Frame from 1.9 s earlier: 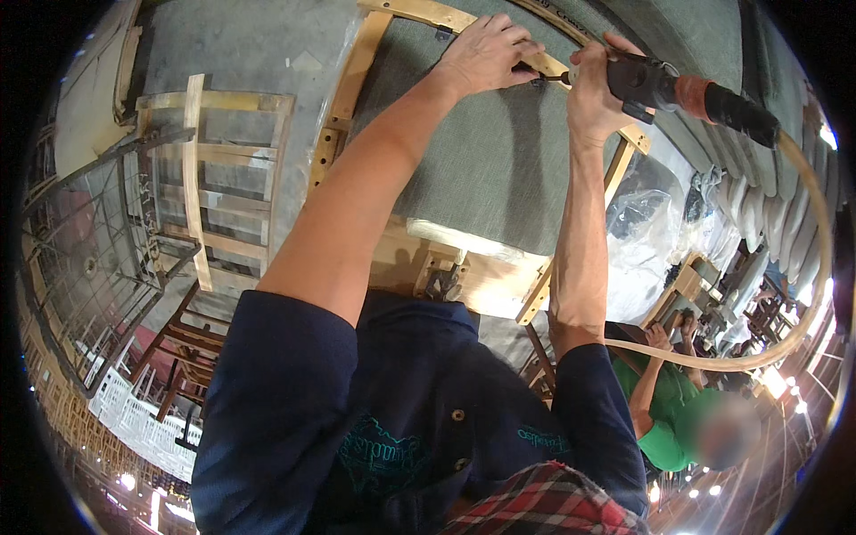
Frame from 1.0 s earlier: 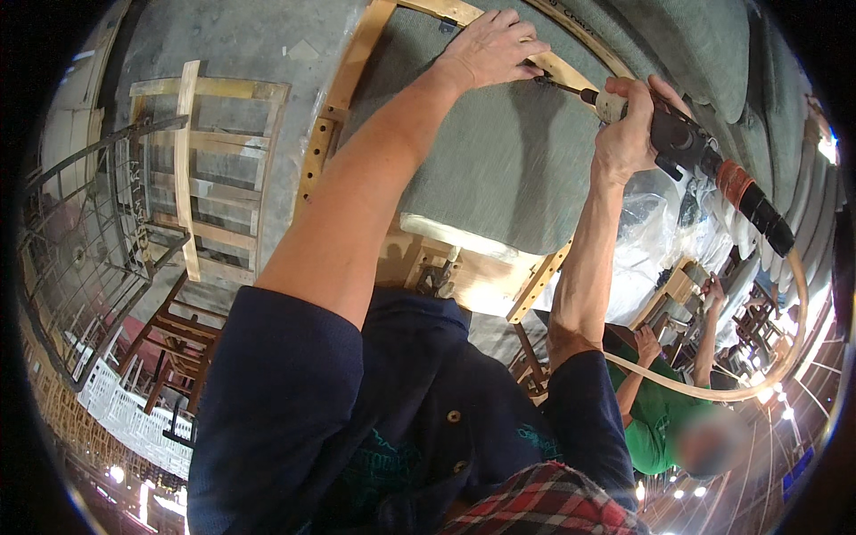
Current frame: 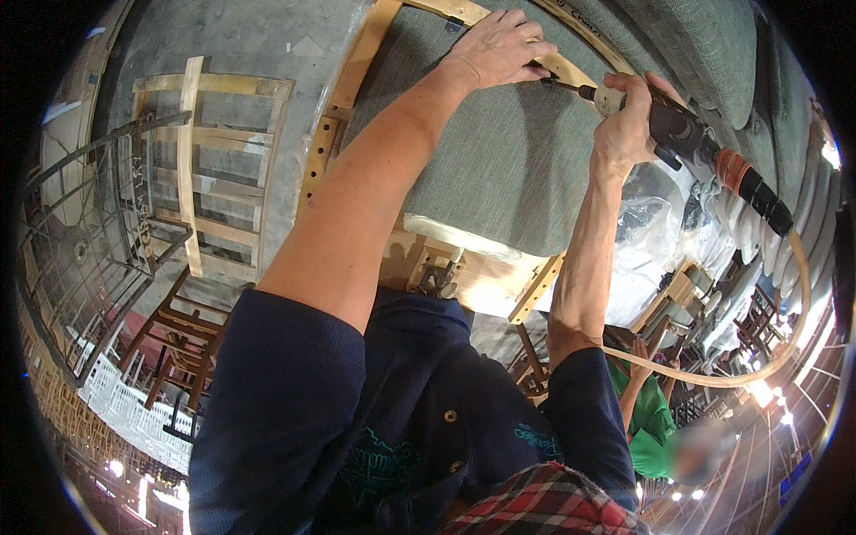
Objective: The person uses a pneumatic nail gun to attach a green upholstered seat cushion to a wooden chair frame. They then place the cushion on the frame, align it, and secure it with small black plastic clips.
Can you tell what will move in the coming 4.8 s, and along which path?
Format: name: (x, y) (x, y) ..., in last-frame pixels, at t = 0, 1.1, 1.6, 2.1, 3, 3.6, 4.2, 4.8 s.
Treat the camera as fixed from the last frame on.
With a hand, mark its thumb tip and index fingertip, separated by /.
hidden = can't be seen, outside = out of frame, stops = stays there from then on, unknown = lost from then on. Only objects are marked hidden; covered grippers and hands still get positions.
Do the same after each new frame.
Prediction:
pneumatic screwdriver with air hose: (682, 131) (681, 113) (679, 115) (674, 111) (670, 106) (673, 219) (592, 358) (585, 333)
left hand: (540, 73)/(550, 48) (540, 73)/(551, 48) (541, 74)/(550, 48) (541, 75)/(552, 48) (540, 74)/(548, 46) (537, 70)/(546, 44) (497, 156)/(510, 105) (472, 191)/(485, 140)
right hand: (623, 78)/(629, 78) (614, 68)/(608, 74) (617, 67)/(612, 75) (609, 64)/(611, 70) (610, 61)/(620, 56) (643, 152)/(664, 145) (592, 326)/(602, 327) (579, 301)/(589, 300)

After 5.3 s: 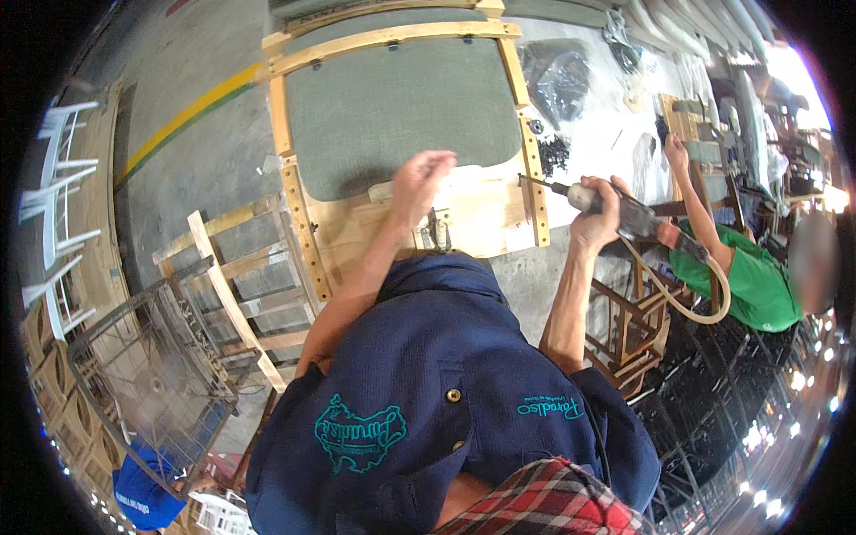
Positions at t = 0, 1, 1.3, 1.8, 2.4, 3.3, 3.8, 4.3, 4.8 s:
pneumatic screwdriver with air hose: (631, 218) (625, 219) (624, 213) (618, 210) (562, 104) (375, 5) (347, 1) stops
left hand: (452, 161)/(451, 154) (449, 167)/(458, 169) (453, 166)/(462, 160) (446, 155)/(456, 155) (388, 109)/(392, 105) (324, 65)/(316, 49) (329, 66)/(322, 52) stops
right hand: (599, 184)/(610, 178) (604, 189)/(605, 171) (598, 186)/(602, 166) (598, 181)/(601, 159) (510, 74)/(514, 54) (328, 20)/(337, 1) (308, 25)/(310, 11) stops

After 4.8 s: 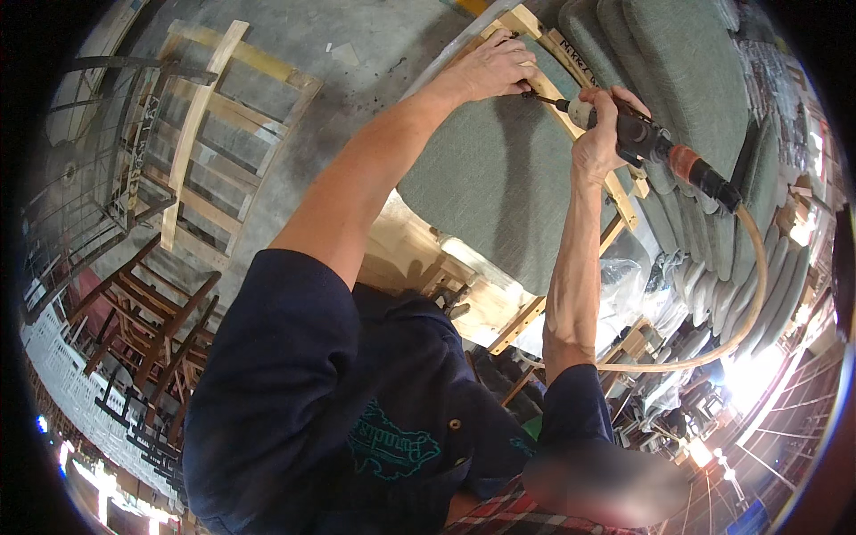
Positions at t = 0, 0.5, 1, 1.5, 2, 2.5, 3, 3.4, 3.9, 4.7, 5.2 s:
pneumatic screwdriver with air hose: (639, 135) (635, 130) (617, 104) (627, 107) (624, 106) (622, 103) (619, 100) (620, 117) (610, 363) (557, 362) (558, 358)
left hand: (522, 89)/(535, 75) (522, 90)/(531, 74) (522, 91)/(539, 77) (521, 89)/(537, 74) (519, 91)/(534, 77) (519, 90)/(534, 76) (517, 91)/(533, 75) (520, 89)/(534, 74) (515, 83)/(524, 48) (496, 111)/(504, 79) (495, 157)/(495, 120)
right hand: (598, 91)/(616, 87) (592, 88)/(609, 84) (567, 70)/(583, 65) (577, 73)/(575, 80) (573, 74)/(579, 71) (572, 70)/(580, 67) (571, 70)/(578, 65) (581, 85)/(591, 75) (609, 324)/(621, 325) (559, 334)/(566, 334) (558, 333)/(566, 333)

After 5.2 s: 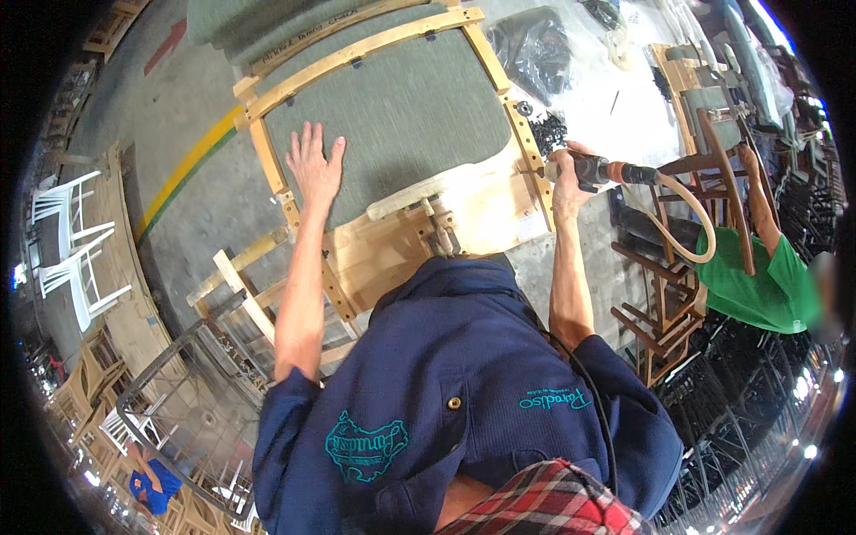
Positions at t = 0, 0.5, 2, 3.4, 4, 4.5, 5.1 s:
pneumatic screwdriver with air hose: (595, 170) (655, 197) (634, 208) (538, 11) outside stops
left hand: (342, 139)/(320, 126) (482, 157)/(485, 148) (469, 120)/(481, 121) (442, 43)/(425, 21) (433, 43)/(427, 24) stops
right hand: (562, 153)/(571, 144) (622, 166)/(625, 143) (595, 169)/(611, 143) (488, 2)/outside outside outside outside

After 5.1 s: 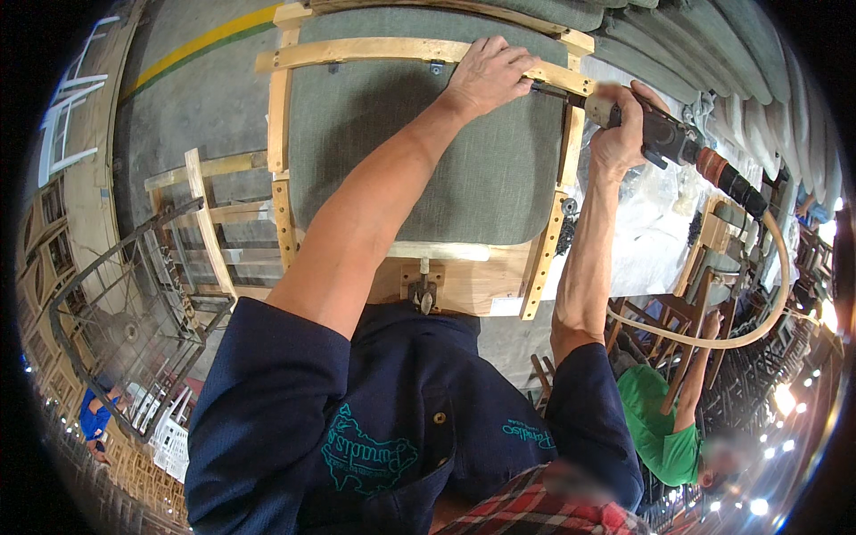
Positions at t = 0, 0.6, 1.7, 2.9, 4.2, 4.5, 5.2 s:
pneumatic screwdriver with air hose: (665, 135) (654, 119) (634, 81) (632, 82) (648, 283) (634, 272) (618, 261)
left hand: (528, 83)/(537, 58) (528, 84)/(536, 58) (530, 88)/(539, 60) (528, 87)/(539, 60) (475, 208)/(471, 155) (444, 228)/(437, 177) (388, 201)/(361, 159)
right hand: (621, 92)/(635, 84) (604, 76)/(616, 69) (591, 56)/(593, 55) (585, 57)/(590, 53) (629, 226)/(641, 223) (617, 216)/(629, 213) (531, 233)/(547, 225)

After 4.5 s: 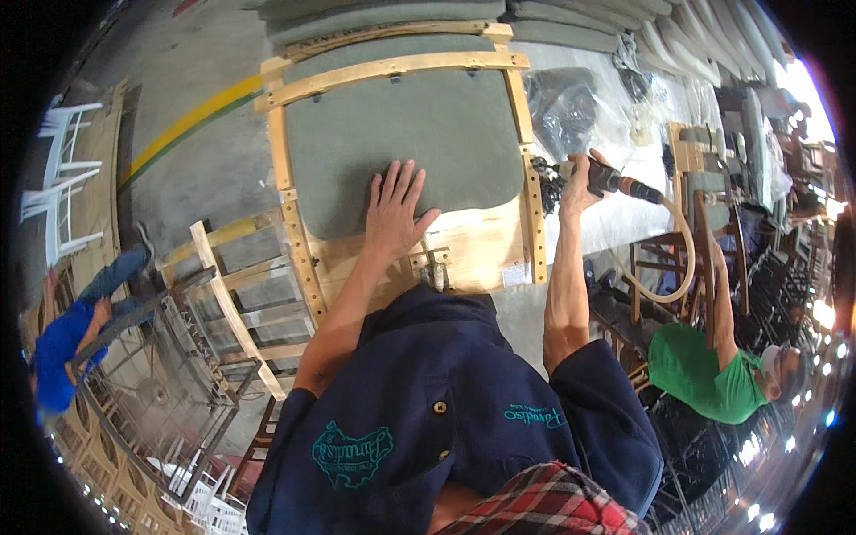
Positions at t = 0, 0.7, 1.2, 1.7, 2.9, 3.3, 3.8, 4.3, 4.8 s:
pneumatic screwdriver with air hose: (606, 179) (587, 175) stops
green upholstered seat cushion: (405, 147) (405, 147) (405, 147) (405, 147) (403, 150) (404, 137) (407, 206) (409, 195) (412, 195)
metal toggle clamp with push bar: (433, 270) (433, 270) (430, 273) (426, 299) (432, 280) (432, 280) hidden hidden hidden
left hand: (437, 211)/(419, 171) (383, 202)/(353, 172) (382, 197)/(350, 165) (381, 198)/(350, 167) (317, 204)/(325, 206) (314, 177)/(316, 184) (335, 266)/(321, 262) (360, 166)/(320, 147) (356, 150)/(329, 145)
right hand: (580, 154)/(590, 149) (515, 200)/(528, 190) (431, 243)/(431, 242) (421, 283)/(422, 286) (512, 154)/(513, 161) (503, 129)/(520, 142) (517, 199)/(546, 193) (476, 128)/(490, 114) (473, 127)/(493, 115)

